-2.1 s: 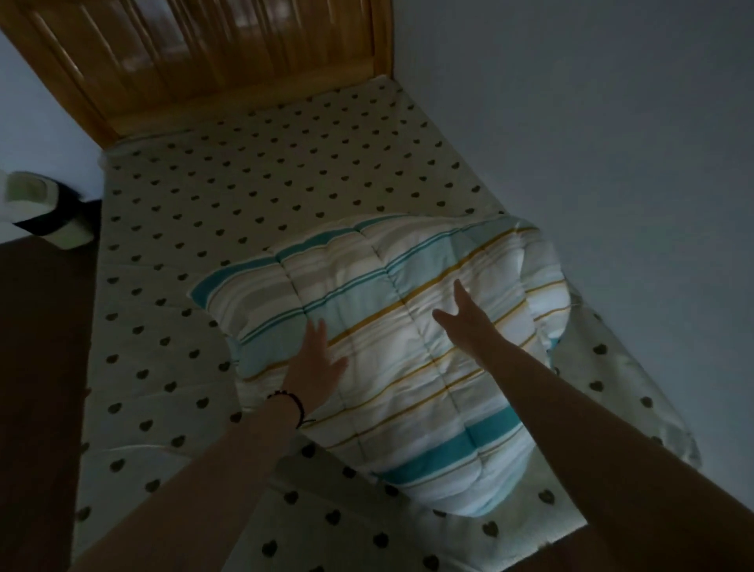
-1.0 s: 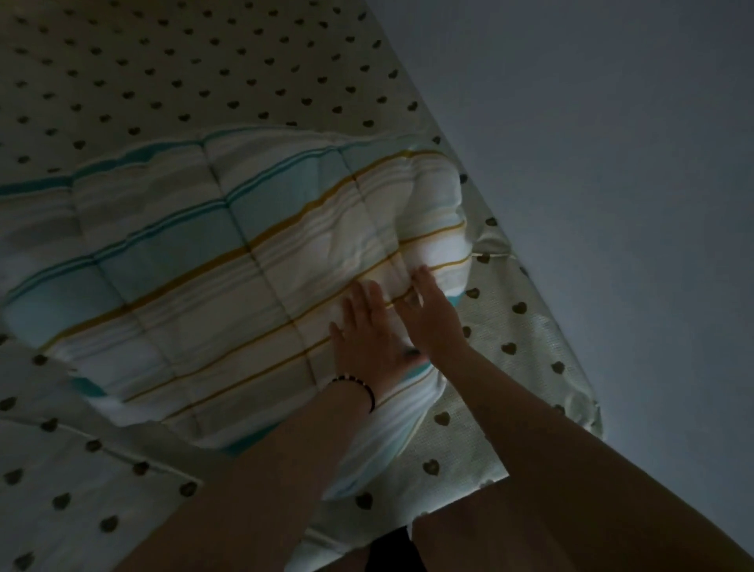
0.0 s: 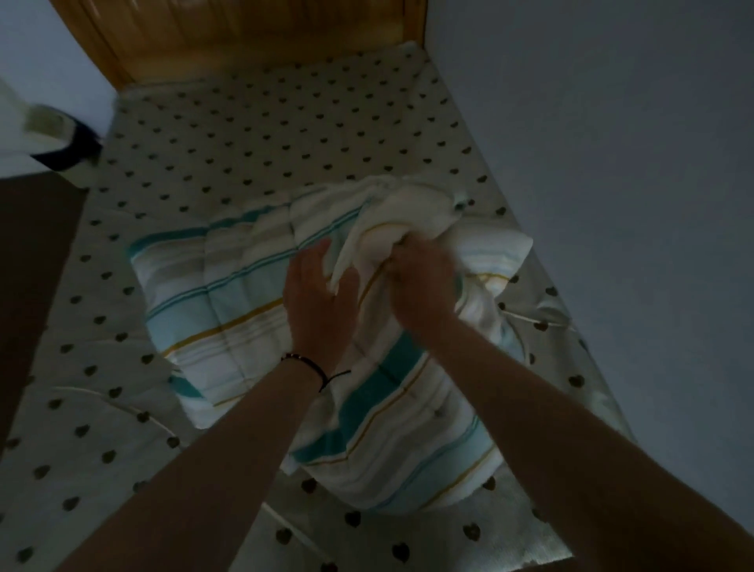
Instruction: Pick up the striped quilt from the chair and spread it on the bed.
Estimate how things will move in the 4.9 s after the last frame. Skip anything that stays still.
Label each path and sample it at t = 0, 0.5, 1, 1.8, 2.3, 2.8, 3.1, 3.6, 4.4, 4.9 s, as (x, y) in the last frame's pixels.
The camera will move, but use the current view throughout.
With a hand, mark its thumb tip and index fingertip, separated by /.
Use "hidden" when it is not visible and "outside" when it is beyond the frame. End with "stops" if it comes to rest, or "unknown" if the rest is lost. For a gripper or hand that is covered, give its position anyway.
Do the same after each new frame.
striped quilt: (348, 330) (347, 338) (316, 344) (302, 330) (311, 324) (295, 337) (316, 297) (423, 283) (419, 304) (400, 297)
left hand: (351, 277)/(330, 247) (399, 264)/(399, 235) (310, 279)/(306, 279) (318, 283)/(301, 260) (248, 237)/(240, 218) (223, 243)/(219, 238) (182, 122)/(178, 113) (323, 80)/(320, 84) (330, 302)/(348, 270) (258, 251)/(246, 244)
right hand: (399, 264)/(397, 261) (330, 359)/(322, 339) (411, 299)/(411, 286) (335, 227)/(350, 205) (357, 258)/(371, 245) (343, 251)/(347, 261) (438, 188)/(429, 203) (561, 210)/(552, 210) (378, 208)/(401, 203) (258, 251)/(250, 233)

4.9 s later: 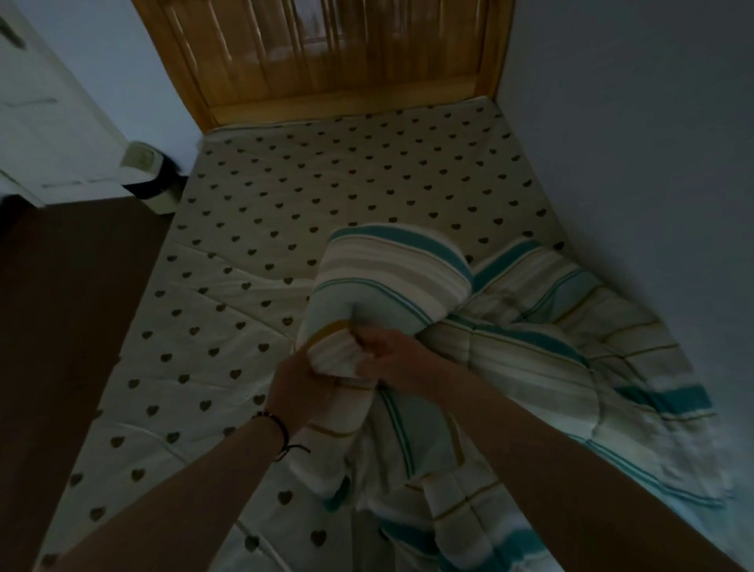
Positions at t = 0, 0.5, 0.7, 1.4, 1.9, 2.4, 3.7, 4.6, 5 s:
striped quilt: (477, 395) (431, 412) (445, 412) (452, 389) (477, 388) (469, 387) (470, 344) (450, 346) (448, 345)
left hand: (348, 358)/(332, 343) (193, 422)/(188, 426) (236, 439)/(228, 440) (379, 368)/(314, 359) (403, 353)/(380, 353) (375, 337)/(365, 352) (416, 250)/(399, 229) unknown
right hand: (351, 366)/(341, 339) (456, 364)/(467, 361) (455, 367)/(460, 379) (418, 364)/(456, 332) (436, 383)/(434, 383) (443, 354)/(445, 355) (554, 286)/(551, 280) (560, 429)/(574, 427) (526, 423)/(539, 409)

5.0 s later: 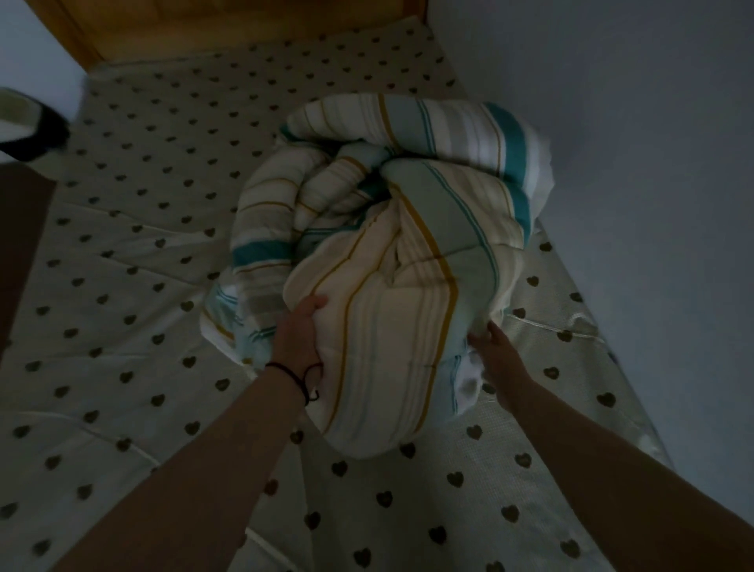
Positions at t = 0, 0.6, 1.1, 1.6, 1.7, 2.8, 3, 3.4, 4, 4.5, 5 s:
striped quilt: (377, 259) (328, 261) (344, 325) (362, 298) (356, 293) (415, 305) (400, 313) (386, 326) (392, 332) (389, 349) (384, 339)
left hand: (333, 299)/(329, 299) (174, 219)/(218, 212) (375, 323)/(345, 302) (381, 367)/(376, 364) (359, 344)/(355, 344) (481, 333)/(444, 284) (455, 396)/(431, 363) (424, 450)/(416, 424) (406, 514)/(400, 491) (447, 442)/(437, 388) (412, 418)/(404, 381)
right hand: (464, 331)/(478, 320) (422, 378)/(415, 354) (586, 309)/(562, 284) (448, 386)/(436, 339) (458, 352)/(457, 324) (519, 283)/(504, 298) (544, 345)/(516, 376) (527, 379)/(540, 394) (474, 410)/(480, 403) (495, 370)/(490, 369) (481, 348)/(482, 351)

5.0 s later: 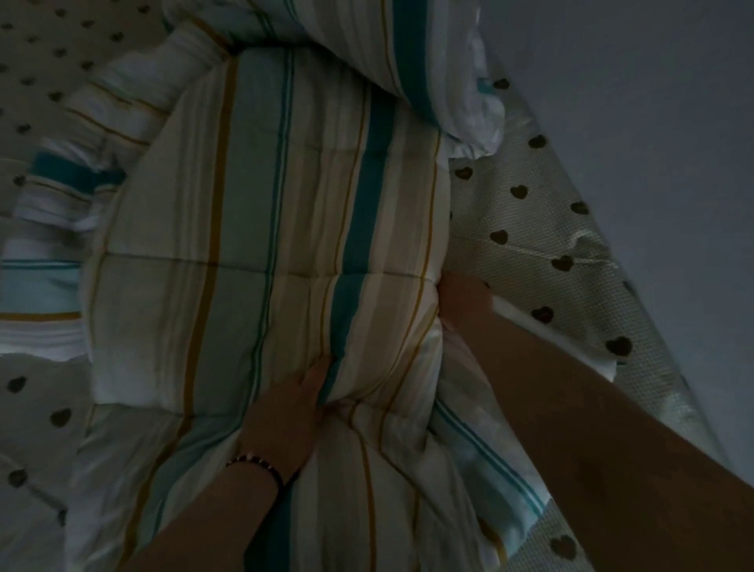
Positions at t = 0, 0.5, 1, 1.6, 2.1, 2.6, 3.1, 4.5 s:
striped quilt: (295, 283) (338, 271) (356, 292) (380, 310) (335, 309) (302, 300) (221, 273) (248, 251)
left hand: (332, 393)/(319, 343) (387, 376)/(341, 324) (444, 466)/(434, 394) (486, 524)/(473, 531) (384, 434)/(398, 421) (130, 425)/(116, 388) (107, 453)/(96, 454) (162, 345)/(132, 368)
right hand: (443, 288)/(445, 293) (667, 279)/(654, 266) (581, 380)/(594, 318) (693, 409)/(689, 405) (597, 388)/(592, 389) (292, 339)/(288, 321) (24, 406)/(15, 370) (320, 256)/(334, 254)

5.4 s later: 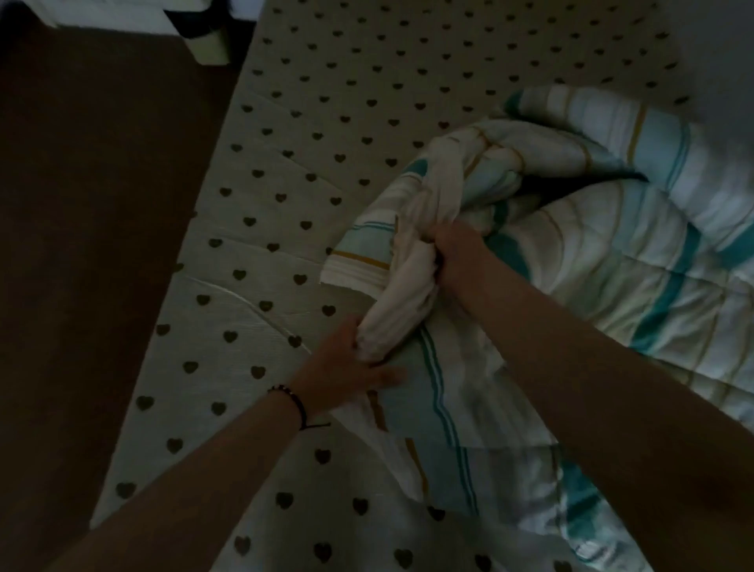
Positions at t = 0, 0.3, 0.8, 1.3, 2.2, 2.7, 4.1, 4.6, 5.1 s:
striped quilt: (548, 307) (435, 306) (420, 300) (427, 307) (396, 325) (422, 333) (459, 349) (466, 350) (466, 350)
left hand: (409, 372)/(385, 325) (222, 367)/(227, 354) (165, 400)/(170, 385) (230, 394)/(221, 392) (143, 408)/(152, 408) (310, 455)/(312, 465) (431, 481)/(428, 451) (457, 398)/(452, 376) (495, 347)/(498, 319)
right hand: (420, 234)/(413, 233) (268, 199)/(259, 181) (260, 282)/(257, 283) (290, 344)/(291, 335) (286, 399)/(292, 383) (386, 427)/(383, 412) (548, 490)/(527, 462) (534, 425)/(519, 397) (570, 383)/(561, 358)

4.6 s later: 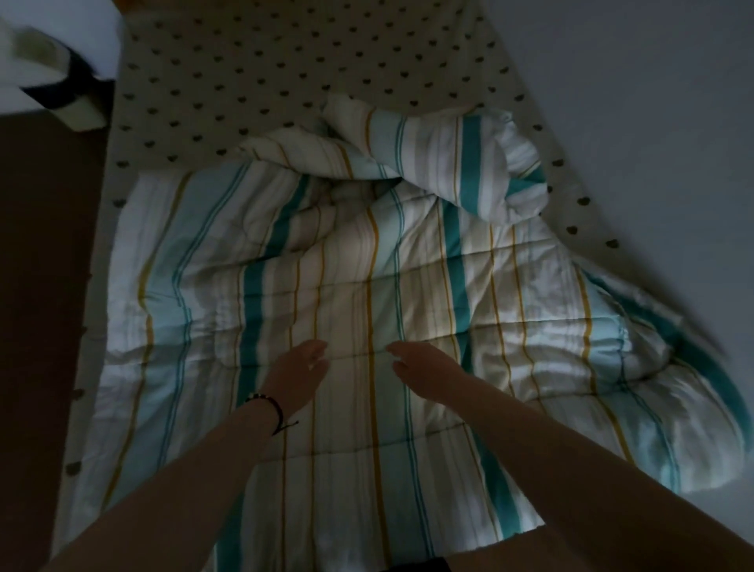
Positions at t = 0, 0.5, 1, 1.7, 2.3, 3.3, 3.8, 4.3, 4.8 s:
striped quilt: (371, 330) (371, 330) (431, 284) (409, 262) (408, 293) (372, 305) (481, 221) stops
left hand: (326, 358)/(324, 343) (346, 308)/(349, 285) (509, 211)/(520, 181) (484, 236)/(468, 251) (456, 208)/(462, 227) (397, 273)/(397, 278) (507, 76)/(485, 86) (554, 168)/(539, 153) (506, 273)/(536, 256)
right hand: (395, 361)/(386, 344) (420, 320)/(415, 302) (549, 237)/(539, 226) (511, 177)/(548, 167) (468, 238)/(470, 247) (470, 270)/(465, 268) (643, 92)/(633, 99) (597, 182)/(597, 171) (554, 240)/(588, 215)

